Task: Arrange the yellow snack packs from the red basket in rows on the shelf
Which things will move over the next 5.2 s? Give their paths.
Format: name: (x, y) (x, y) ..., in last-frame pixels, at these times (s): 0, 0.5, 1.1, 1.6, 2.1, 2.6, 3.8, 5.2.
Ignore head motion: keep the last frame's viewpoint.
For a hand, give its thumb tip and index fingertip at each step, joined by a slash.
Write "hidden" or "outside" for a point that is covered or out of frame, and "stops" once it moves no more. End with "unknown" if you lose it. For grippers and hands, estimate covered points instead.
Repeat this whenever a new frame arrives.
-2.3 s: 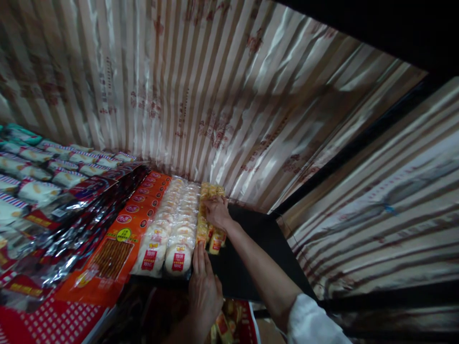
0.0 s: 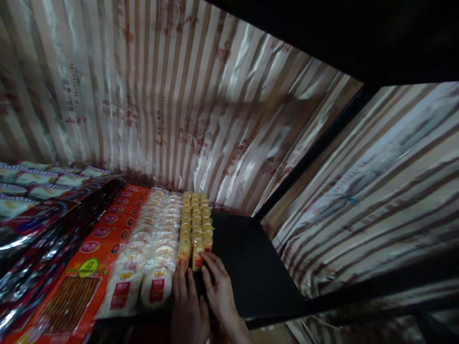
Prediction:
left hand: (193, 291)/(192, 265) (195, 288)/(197, 264) (195, 288)/(199, 266) (199, 288)/(200, 265) (197, 288)/(198, 261) stops
right hand: (206, 266)/(200, 254) (204, 266)/(198, 255) (204, 271)/(198, 254) (200, 242)/(195, 228) (192, 225)/(189, 221) (181, 220)/(186, 211) (230, 226)/(221, 219) (218, 199)/(204, 196)

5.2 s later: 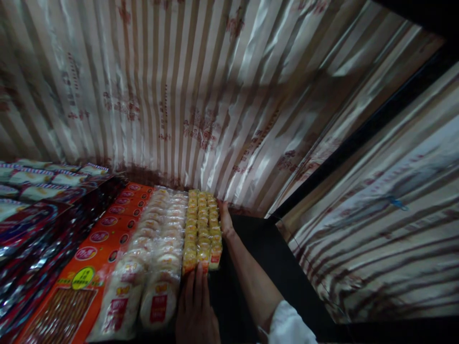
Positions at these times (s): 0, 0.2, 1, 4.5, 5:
right hand: (228, 200)/(212, 197) (237, 212)/(221, 204) (215, 253)/(219, 252) (225, 214)/(226, 212) (223, 213)/(221, 211)

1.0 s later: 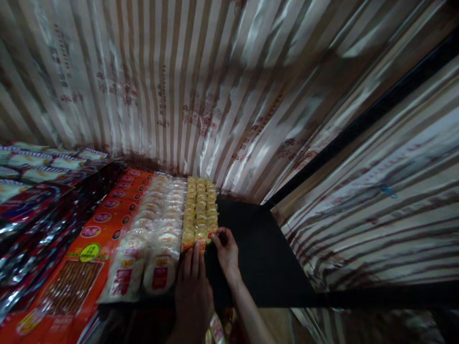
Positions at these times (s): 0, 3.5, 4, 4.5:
right hand: (212, 233)/(216, 232) (223, 199)/(223, 197) (221, 199)/(219, 197) (226, 201)/(226, 198)

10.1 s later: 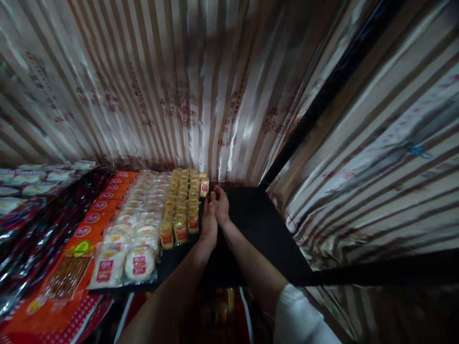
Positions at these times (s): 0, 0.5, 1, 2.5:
left hand: (212, 207)/(209, 200) outside/(224, 321) outside outside
right hand: (214, 193)/(216, 187) (214, 294)/(208, 282) outside outside

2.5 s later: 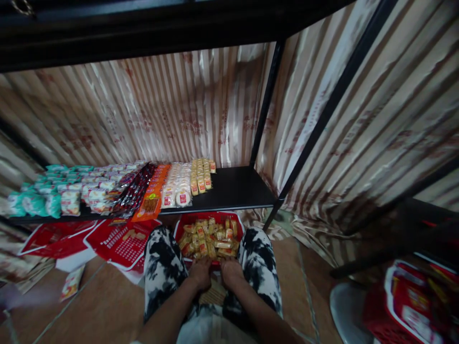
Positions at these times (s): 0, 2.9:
left hand: (210, 276)/(213, 259) (219, 175)/(220, 176)
right hand: (226, 270)/(222, 264) (220, 163)/(215, 161)

